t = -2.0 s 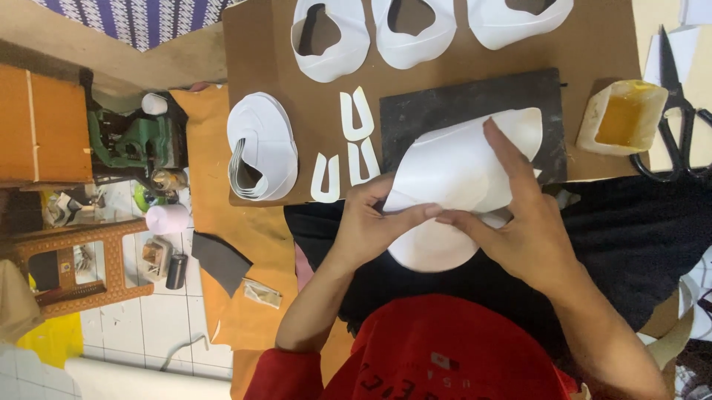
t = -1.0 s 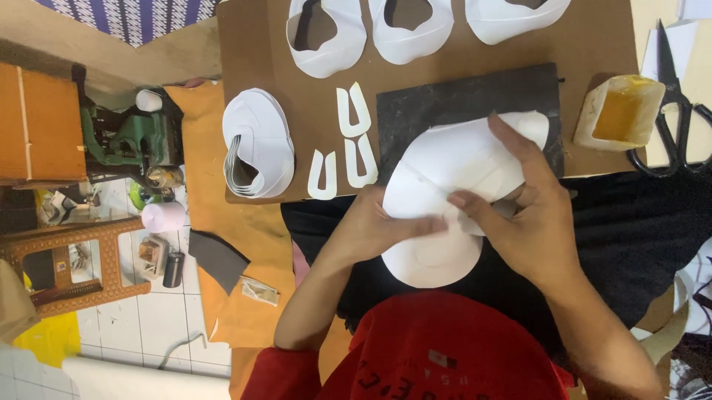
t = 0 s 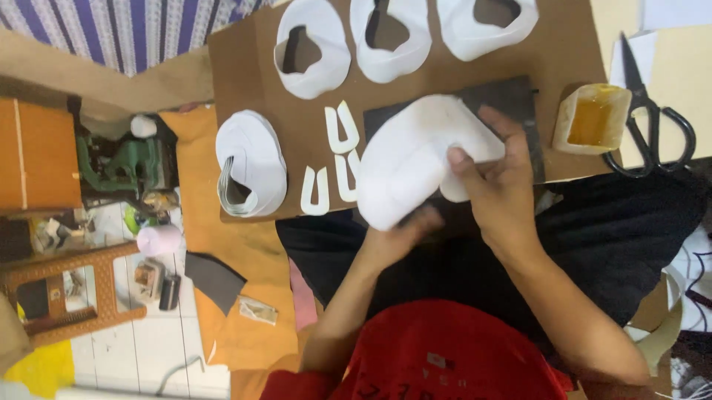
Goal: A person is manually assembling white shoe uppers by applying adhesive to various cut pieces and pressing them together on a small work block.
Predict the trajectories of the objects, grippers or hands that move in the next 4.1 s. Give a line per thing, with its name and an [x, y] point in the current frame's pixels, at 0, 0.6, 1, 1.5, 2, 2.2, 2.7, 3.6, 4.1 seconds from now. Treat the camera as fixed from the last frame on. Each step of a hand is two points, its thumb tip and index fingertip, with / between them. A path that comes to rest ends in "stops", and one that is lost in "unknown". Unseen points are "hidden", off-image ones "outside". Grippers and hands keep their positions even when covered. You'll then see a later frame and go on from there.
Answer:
white shoe upper: [421, 158] [384, 180] [384, 180] [398, 191] [408, 185] [405, 187] [395, 172] [375, 161] [387, 170]
left hand: [429, 219]/[429, 190] [386, 206]/[387, 177] [390, 210]/[394, 187] [409, 205]/[405, 181] [406, 198]/[405, 183] [419, 208]/[407, 191] [405, 198]/[380, 162] [393, 179]/[355, 154] [403, 188]/[397, 178]
right hand: [453, 150]/[487, 111] [443, 223]/[429, 191] [436, 227]/[422, 194] [426, 216]/[430, 183] [428, 198]/[436, 174] [426, 196]/[435, 180] [433, 216]/[435, 196] [437, 215]/[440, 203] [421, 206]/[426, 211]

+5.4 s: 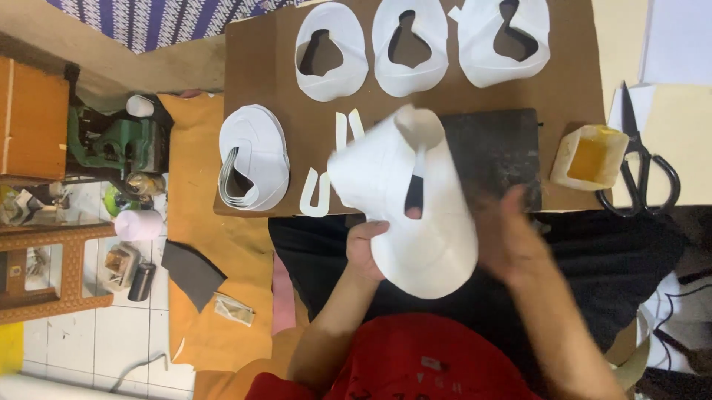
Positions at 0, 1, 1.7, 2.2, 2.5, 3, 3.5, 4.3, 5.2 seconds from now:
white shoe upper: [414, 202] [426, 195] [436, 186] [455, 219] [453, 210] [448, 199] [451, 156] [471, 144] [472, 134]
left hand: [383, 226]/[408, 199] [419, 185]/[415, 210] [443, 206]/[433, 197] [446, 244]/[433, 232] [443, 234]/[428, 224] [441, 229]/[425, 223] [428, 173]/[413, 196] [444, 199]/[430, 209] [437, 202]/[422, 223]
right hand: [530, 178]/[468, 180] [438, 225]/[454, 204] [418, 231]/[464, 178] [448, 203]/[466, 181] [438, 218]/[460, 168] [447, 201]/[461, 176] [463, 193]/[474, 169] [439, 180]/[464, 160] [445, 147]/[483, 141]

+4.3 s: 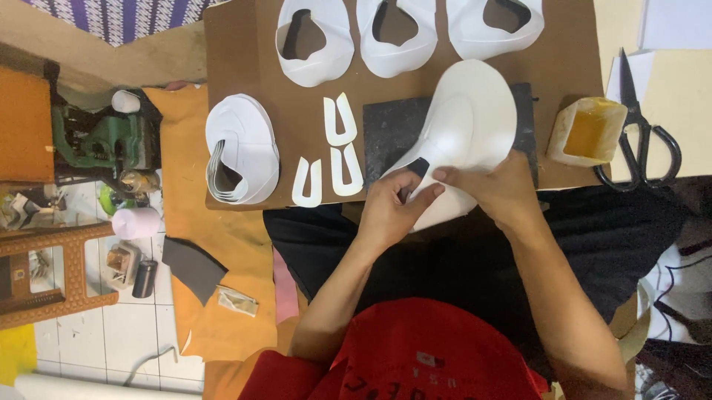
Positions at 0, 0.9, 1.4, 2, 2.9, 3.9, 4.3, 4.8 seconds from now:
white shoe upper: [462, 139] [475, 126] [434, 183] [426, 183] [397, 175] [233, 159] [249, 151] [241, 148]
left hand: [439, 190]/[425, 200] [432, 193]/[417, 215] [375, 191]/[392, 176] [402, 217]/[403, 177] [374, 207]/[372, 174] [201, 173]/[205, 172] [224, 165]/[205, 170] [289, 213]/[314, 225]
right hand: [434, 170]/[459, 148] [440, 135]/[479, 128] [463, 209]/[453, 170] [453, 205]/[456, 186] [426, 192]/[426, 167] [252, 146]/[256, 125] [278, 134]/[277, 112] [390, 118]/[390, 106]

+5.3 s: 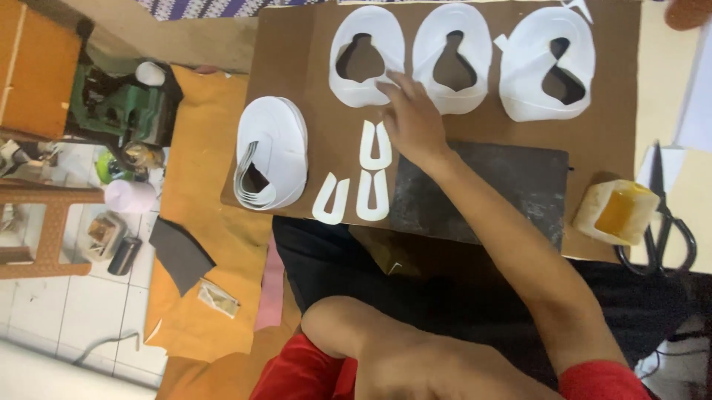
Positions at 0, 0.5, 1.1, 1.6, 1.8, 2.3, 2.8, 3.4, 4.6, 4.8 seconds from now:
white shoe upper: [367, 57] [374, 39] [511, 166] [485, 199] [488, 201] [486, 205] [488, 205] [488, 205] [484, 195] [480, 214]
white U-shaped cut piece: [375, 147] [375, 147] [375, 147] [375, 147] [375, 147] [375, 147] [389, 153] [396, 136] [551, 287] [545, 278]
left hand: outside [439, 228]/[444, 215] [427, 203]/[454, 209] [442, 207]/[427, 194] [440, 199]/[431, 198] [483, 229]/[436, 192] [392, 170]/[379, 168] [392, 162]/[388, 152] [496, 161]/[478, 136] [495, 158]/[486, 156]
right hand: [388, 117]/[382, 89] [389, 52]/[384, 27] [525, 200]/[523, 189] [522, 248]/[540, 239] [529, 210]/[557, 204] [506, 201]/[546, 187] [525, 209]/[563, 187] [542, 252]/[553, 232] [574, 273]/[570, 267] [570, 263]/[565, 258]

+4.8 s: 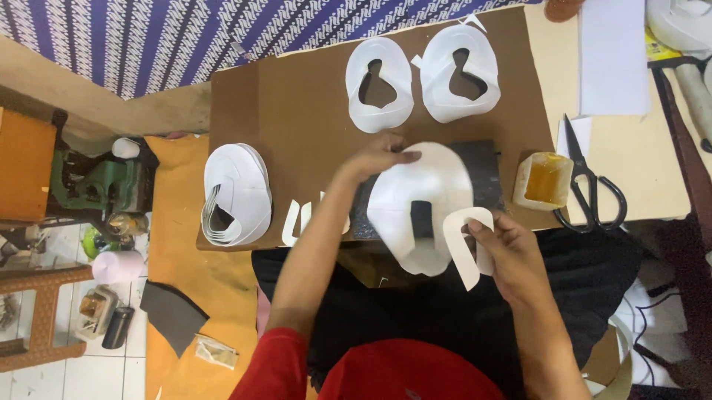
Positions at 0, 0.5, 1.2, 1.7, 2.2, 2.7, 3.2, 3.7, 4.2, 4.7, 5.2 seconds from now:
white shoe upper: [421, 206] [418, 170] [422, 193] [430, 197] [439, 199] [437, 198] [436, 200] [431, 208] [398, 230] [431, 212] [426, 200]
white U-shaped cut piece: [466, 242] [444, 234] [438, 240] [450, 257] [454, 258] [453, 255] [452, 255] [449, 254] [452, 261] [455, 250] [456, 245]
left hand: [413, 153]/[409, 153] [388, 144]/[404, 129] [426, 184]/[426, 160] [421, 195]/[428, 196] [427, 203]/[429, 210] [427, 206]/[431, 215] [426, 207]/[426, 219] [413, 216]/[424, 218] [329, 192]/[394, 189] [429, 252]/[417, 199] [422, 242]/[400, 198]
right hand: [474, 222]/[473, 220] [440, 227]/[435, 219] [432, 231]/[426, 224] [461, 246]/[460, 232] [454, 260]/[469, 242] [452, 259]/[466, 245] [449, 257]/[463, 246] [445, 247]/[458, 240] [437, 256]/[456, 247] [440, 244]/[457, 237] [450, 243]/[463, 231]

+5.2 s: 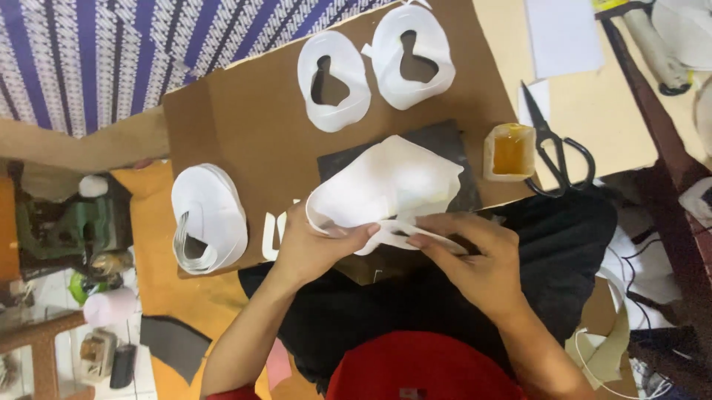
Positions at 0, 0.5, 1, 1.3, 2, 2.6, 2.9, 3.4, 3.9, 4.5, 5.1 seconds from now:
white shoe upper: [387, 191] [349, 209] [362, 218] [363, 208] [370, 206] [358, 216] [357, 205] [354, 234] [358, 232] [346, 247] [347, 248]
white U-shaped cut piece: [414, 236] [407, 230] [423, 232] [415, 235] [420, 232] [397, 242] [393, 234] [386, 249] [391, 255] [382, 259] [372, 258]
left hand: [381, 237]/[356, 195] [367, 241]/[347, 207] [325, 242]/[329, 211] [366, 238]/[354, 193] [365, 242]/[357, 219] [333, 265]/[335, 225] [349, 252]/[342, 227] [347, 256]/[328, 257] [353, 272]/[343, 235] [350, 273]/[348, 242] [340, 279]/[346, 235]
right hand: [410, 234]/[419, 219] [388, 246]/[402, 223] [391, 230]/[403, 221] [385, 230]/[395, 225] [389, 238]/[403, 230] [384, 244]/[397, 236] [383, 240]/[396, 232] [382, 253]/[390, 240] [389, 260]/[400, 254] [388, 266]/[397, 258] [393, 260]/[409, 253]

